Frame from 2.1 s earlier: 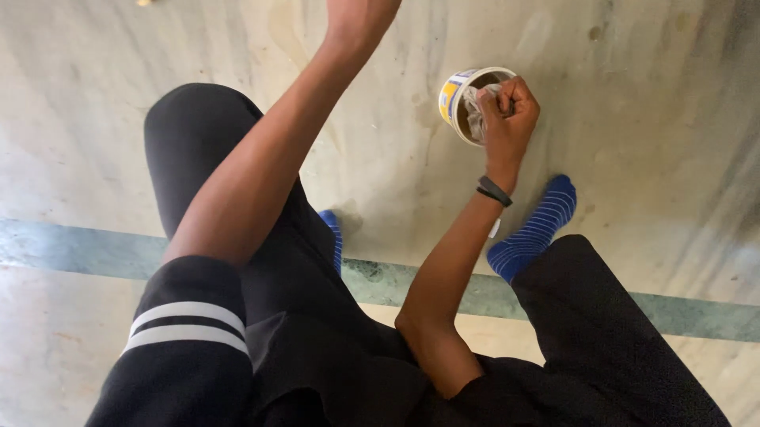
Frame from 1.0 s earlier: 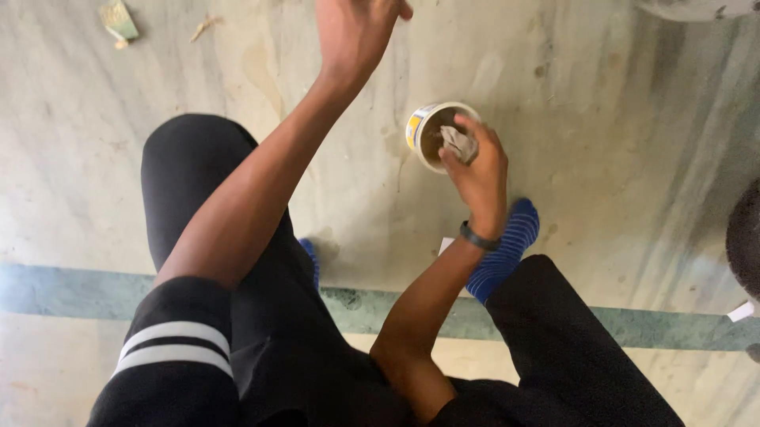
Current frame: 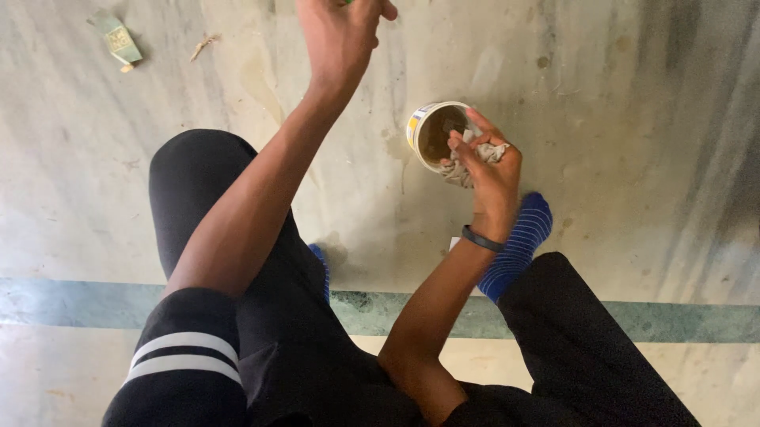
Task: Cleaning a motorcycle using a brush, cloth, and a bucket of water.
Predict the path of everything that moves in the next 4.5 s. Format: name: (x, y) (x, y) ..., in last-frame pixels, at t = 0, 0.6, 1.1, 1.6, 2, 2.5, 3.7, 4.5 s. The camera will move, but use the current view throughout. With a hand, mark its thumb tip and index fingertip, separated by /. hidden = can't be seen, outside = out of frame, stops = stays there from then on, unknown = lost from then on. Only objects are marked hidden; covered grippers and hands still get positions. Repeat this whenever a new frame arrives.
green scrub brush: (346, 2) outside outside outside outside outside outside outside
off-white cleaning cloth: (473, 157) (467, 144) (465, 158) (456, 154) (452, 134) (465, 132) (422, 94) outside
left hand: outside/(385, 2) outside/(377, 16) outside/(396, 15) outside/(381, 22) outside/(376, 17) outside/(377, 7) (414, 6)/outside (412, 0)/(373, 13)
right hand: (459, 132)/(471, 138) (470, 115)/(460, 117) (470, 156)/(477, 131) (493, 129)/(466, 137) (448, 116)/(432, 140) (471, 127)/(481, 105) (504, 127)/(467, 72) (679, 172)/(716, 144)

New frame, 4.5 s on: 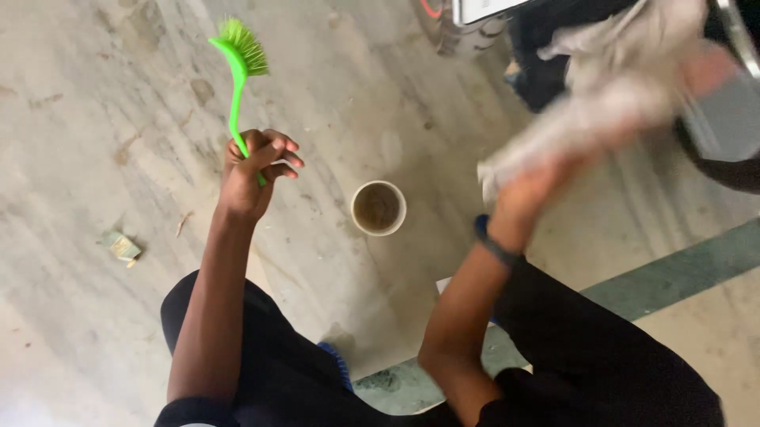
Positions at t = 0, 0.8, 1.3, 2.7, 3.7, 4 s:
green scrub brush: (239, 90) (273, 91) (279, 97) (264, 146) (264, 154) (265, 154)
off-white cleaning cloth: (600, 95) (555, 44) (562, 48) (396, 196) (390, 194) (382, 211)
left hand: (277, 143)/(256, 161) (302, 137)/(302, 145) (301, 143)/(308, 145) (292, 141)/(294, 146) (289, 145)/(290, 141) (289, 138)/(293, 139)
right hand: (515, 159)/(531, 129) (512, 58)/(563, 24) (521, 58)/(571, 28) (370, 214)/(371, 209) (380, 210)/(382, 205) (384, 199)/(383, 198)

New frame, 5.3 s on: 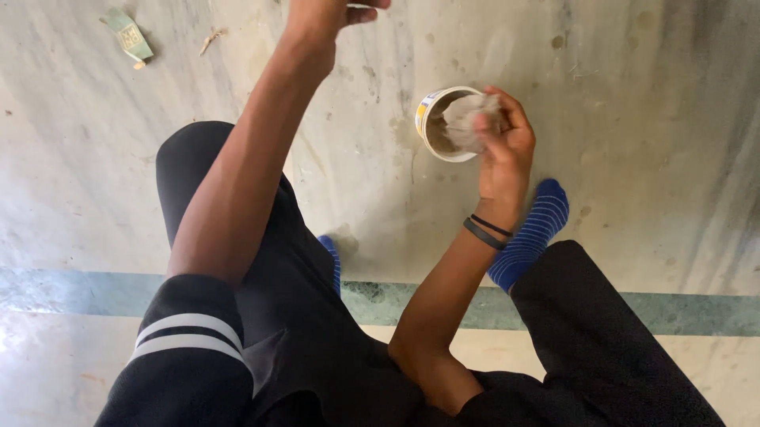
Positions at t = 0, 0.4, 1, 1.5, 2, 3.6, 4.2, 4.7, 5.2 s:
green scrub brush: hidden hidden outside (473, 58) outside outside outside outside outside
off-white cleaning cloth: (469, 121) (493, 133) (452, 124) (462, 134) outside hidden hidden outside (705, 60)
right hand: (478, 118)/(492, 93) (518, 120)/(523, 113) (483, 99)/(457, 132) (504, 114)/(471, 132) outside unknown

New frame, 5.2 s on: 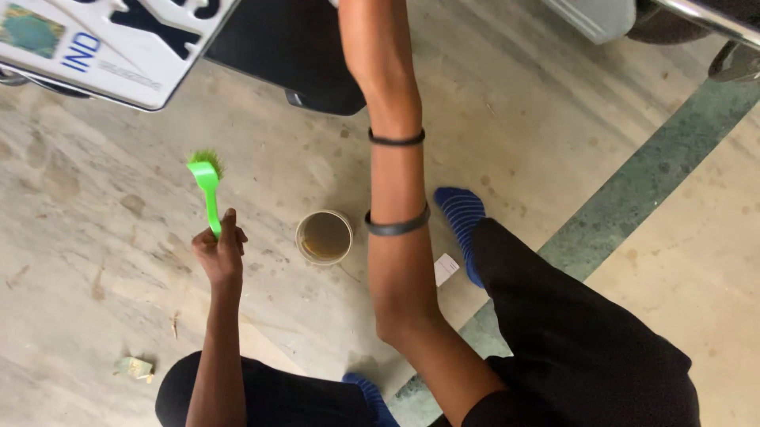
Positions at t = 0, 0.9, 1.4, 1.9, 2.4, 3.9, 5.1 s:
green scrub brush: (210, 193) (185, 200) (148, 246) (74, 376) outside outside (106, 99)
off-white cleaning cloth: (361, 104) (325, 227) (337, 212) hidden hidden hidden (217, 183)
small white bucket with yellow label: (324, 237) (324, 237) (332, 223) (340, 226) (320, 245) (133, 185) (124, 181)
left hand: (231, 208)/(241, 240) (202, 217)/(221, 243) (160, 231)/(191, 251) (73, 374)/(129, 368) outside outside (78, 92)/(71, 61)
right hand: outside/(372, 4) (329, 228)/(330, 226) (310, 255)/(323, 237) (333, 245)/(338, 227) (302, 263)/(309, 223) (115, 168)/(151, 166) (213, 170)/(214, 176)

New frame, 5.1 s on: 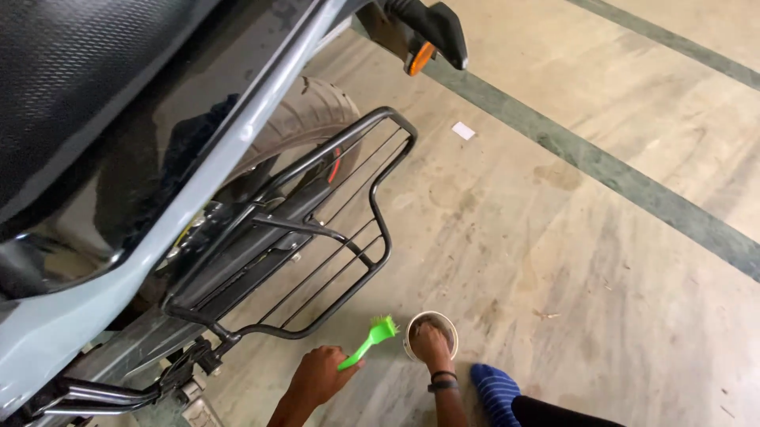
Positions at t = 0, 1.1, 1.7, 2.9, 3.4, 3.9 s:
green scrub brush: (367, 343) (377, 329) (378, 330) (372, 335) (370, 336) (375, 321)
off-white cleaning cloth: (427, 327) (435, 322) (434, 324) (433, 329) (443, 331) (430, 328)
left hand: (362, 365)/(334, 375) (373, 349)/(343, 359) (374, 348)/(348, 357) (366, 354)/(338, 365) (365, 357)/(338, 368) (375, 344)/(366, 353)
right hand: (415, 328)/(421, 334) (425, 309)/(422, 323) (430, 310)/(428, 329) (421, 312)/(421, 325) (442, 309)/(431, 330) (440, 315)/(426, 312)

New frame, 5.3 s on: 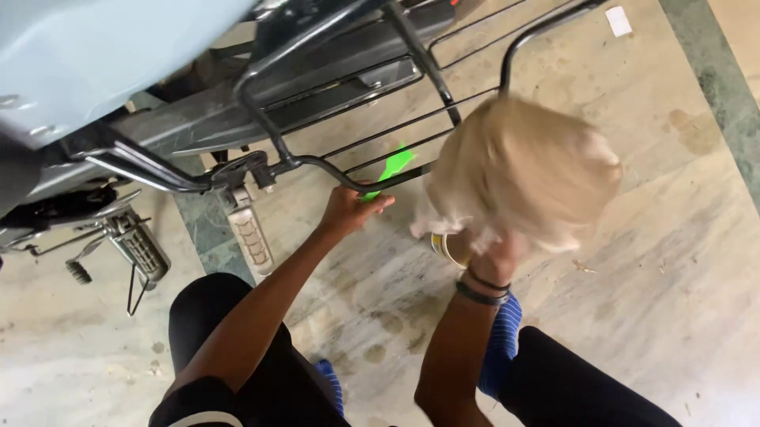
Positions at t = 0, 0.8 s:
off-white cleaning cloth: (520, 172) (474, 112)
left hand: (390, 201)/(380, 206) (379, 207)/(364, 210)
right hand: (466, 180)/(487, 144) (447, 142)/(480, 94)

